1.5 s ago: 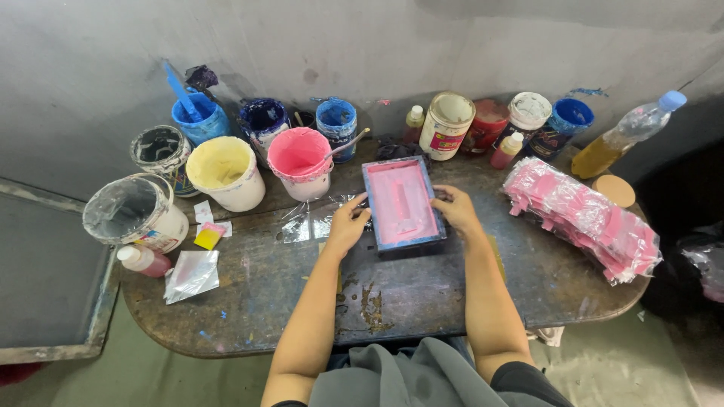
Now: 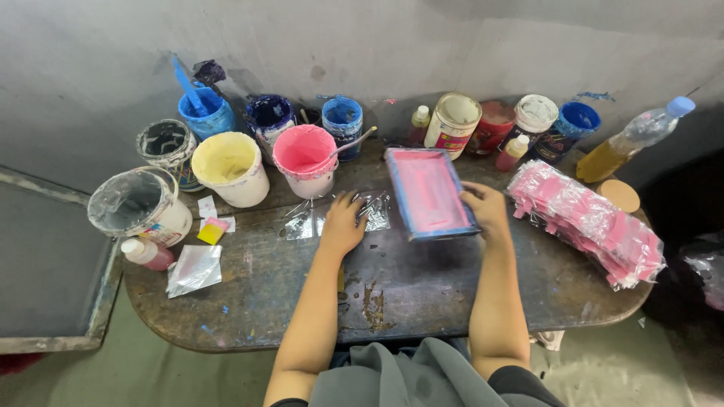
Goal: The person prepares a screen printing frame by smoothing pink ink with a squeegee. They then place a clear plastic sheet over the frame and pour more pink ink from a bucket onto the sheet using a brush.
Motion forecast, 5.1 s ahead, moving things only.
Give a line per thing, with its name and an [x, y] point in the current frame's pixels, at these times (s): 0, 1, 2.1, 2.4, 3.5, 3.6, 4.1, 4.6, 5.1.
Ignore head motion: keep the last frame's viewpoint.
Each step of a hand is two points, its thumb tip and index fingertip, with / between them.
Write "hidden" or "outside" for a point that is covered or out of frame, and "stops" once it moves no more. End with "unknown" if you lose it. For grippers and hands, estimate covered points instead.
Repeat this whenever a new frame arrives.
blue screen printing frame with pink mesh: [430, 193] [393, 207] stops
left hand: [365, 218]/[365, 200] [366, 224]/[357, 198] [359, 218]/[359, 205] [359, 220]/[359, 205] [365, 217]/[365, 200] [369, 218]/[367, 201] [367, 218]/[365, 203] [248, 234]/[239, 221] [205, 250]/[189, 237]
right hand: [461, 193]/[461, 182] [421, 203]/[422, 191] [427, 202]/[429, 191] [428, 204]/[431, 192] [427, 206]/[429, 191] [428, 203]/[430, 190] [430, 194]/[432, 186] [355, 232]/[344, 227] [253, 267]/[242, 268]

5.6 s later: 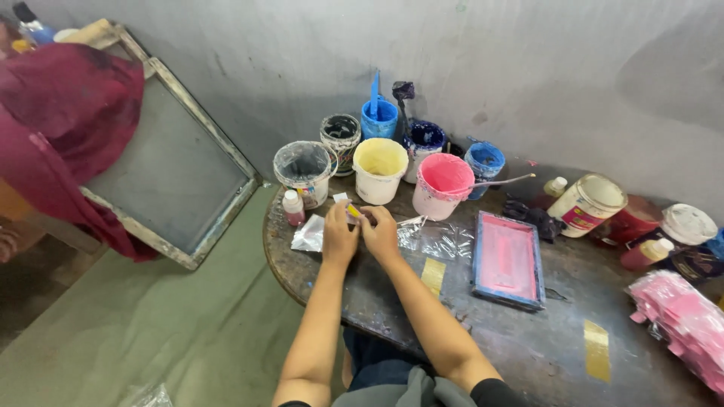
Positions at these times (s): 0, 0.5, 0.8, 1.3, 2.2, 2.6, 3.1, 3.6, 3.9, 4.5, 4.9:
small yellow squeegee: [353, 211] [367, 211] [383, 211] [524, 250] [525, 276] [529, 282] stops
white bucket of pink ink: [442, 185] [442, 185] [442, 185] [442, 185] [442, 185] [438, 185] [440, 185] [439, 185] [438, 185] [450, 187] [463, 193]
thin stirring stick: [498, 182] [498, 182] [498, 182] [498, 182] [498, 182] [498, 182] [498, 182] [498, 182] [498, 182] [498, 182] [506, 222]
left hand: [358, 223]/[348, 200] [370, 224]/[367, 200] [355, 225]/[363, 202] [398, 237]/[409, 225] [483, 233]/[493, 232] [449, 214]/[433, 197] [466, 212]/[426, 178] [461, 213]/[425, 181] [461, 217]/[419, 183] [466, 216]/[433, 181] [468, 219]/[445, 176]
right hand: [361, 216]/[360, 209] [373, 212]/[373, 210] [395, 211]/[396, 207] [528, 240]/[531, 240] [521, 283]/[509, 273] [515, 295]/[508, 285] [485, 249]/[486, 228] [458, 220]/[459, 197] [458, 223]/[460, 201] [463, 224]/[464, 207] [508, 234]/[526, 213]

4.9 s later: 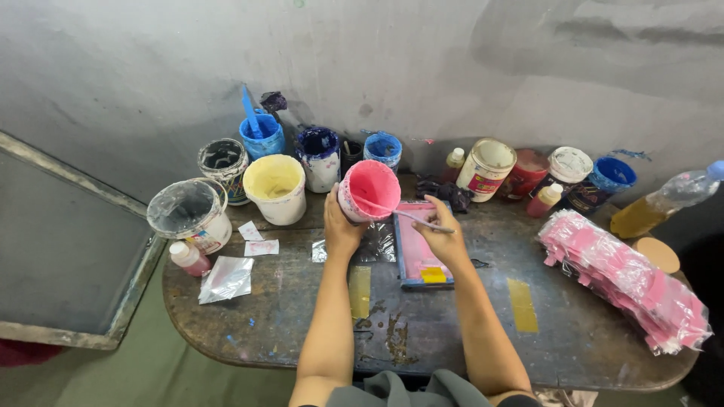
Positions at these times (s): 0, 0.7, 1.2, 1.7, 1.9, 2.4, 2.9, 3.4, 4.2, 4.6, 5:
white bucket of pink ink: [369, 191] [371, 202] stops
thin stirring stick: [407, 215] [419, 213] [423, 221] [423, 224] [408, 229] [400, 232] [395, 230] [405, 225] [402, 232] [407, 223] [408, 232]
left hand: [372, 221]/[336, 185] [375, 223]/[344, 186] [369, 220]/[346, 189] [369, 221]/[347, 189] [371, 220]/[348, 188] [375, 217]/[351, 183] [371, 221]/[347, 186] stops
right hand: [414, 225]/[426, 199] [432, 224]/[422, 221] [432, 234]/[423, 232] [428, 238]/[421, 237] [421, 242]/[413, 243] [412, 245]/[406, 246] [408, 246]/[399, 243] [413, 246]/[407, 241] [407, 248]/[404, 249] [418, 236]/[409, 234] [425, 237]/[418, 239]

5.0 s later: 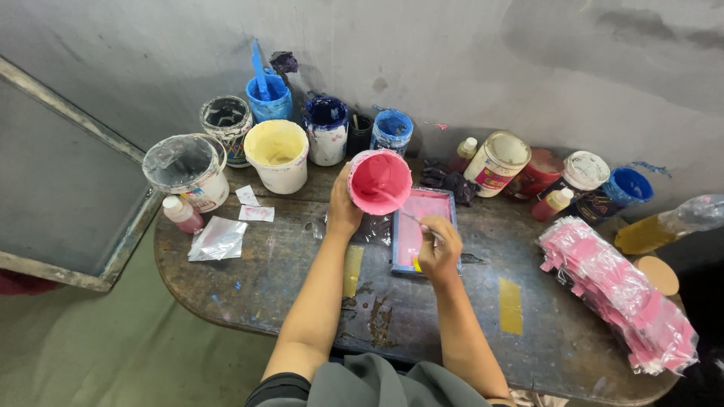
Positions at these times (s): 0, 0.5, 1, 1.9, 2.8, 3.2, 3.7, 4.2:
right hand: [424, 222]/[417, 222] [424, 224]/[418, 224] [412, 227]/[406, 228] [419, 222]/[411, 222] [415, 226]/[409, 222] [418, 231]/[412, 229] [409, 230]/[406, 230] [414, 231]/[408, 236]

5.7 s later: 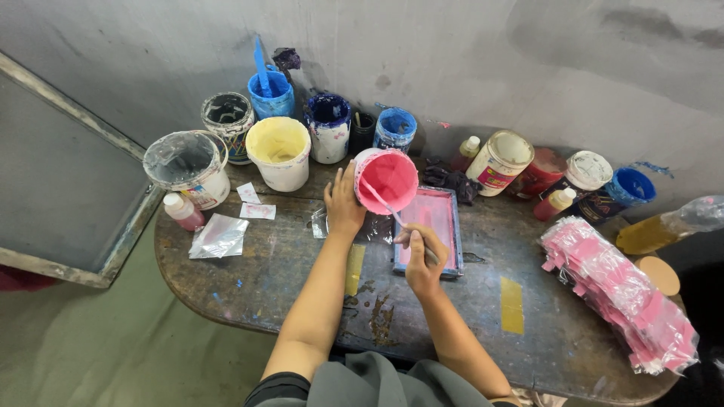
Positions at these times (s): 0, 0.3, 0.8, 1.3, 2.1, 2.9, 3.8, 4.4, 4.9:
thin stirring stick: [395, 215] [408, 202] [414, 206] [406, 221] [406, 220] [410, 207] [408, 213] [414, 209] [409, 220]
right hand: [416, 231]/[403, 228] [422, 220]/[406, 219] [415, 221]/[413, 222] [416, 229]/[410, 235] [418, 226]/[412, 231] [419, 223]/[414, 223] [414, 229]/[410, 229] [422, 230]/[418, 233] [427, 228]/[420, 235]

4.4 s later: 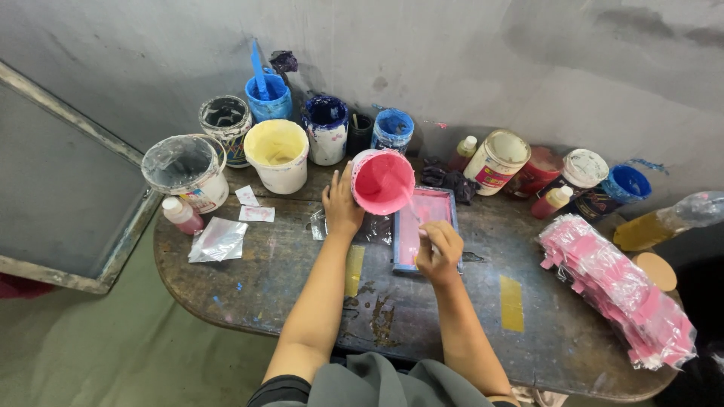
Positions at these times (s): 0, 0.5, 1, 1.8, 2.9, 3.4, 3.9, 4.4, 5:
right hand: [421, 230]/[417, 233] [425, 228]/[419, 234] [419, 222]/[411, 222] [422, 224]/[417, 225] [413, 234]/[409, 240] [405, 236]/[405, 240] [418, 222]/[414, 223] [411, 225]/[409, 225] [419, 224]/[416, 224]

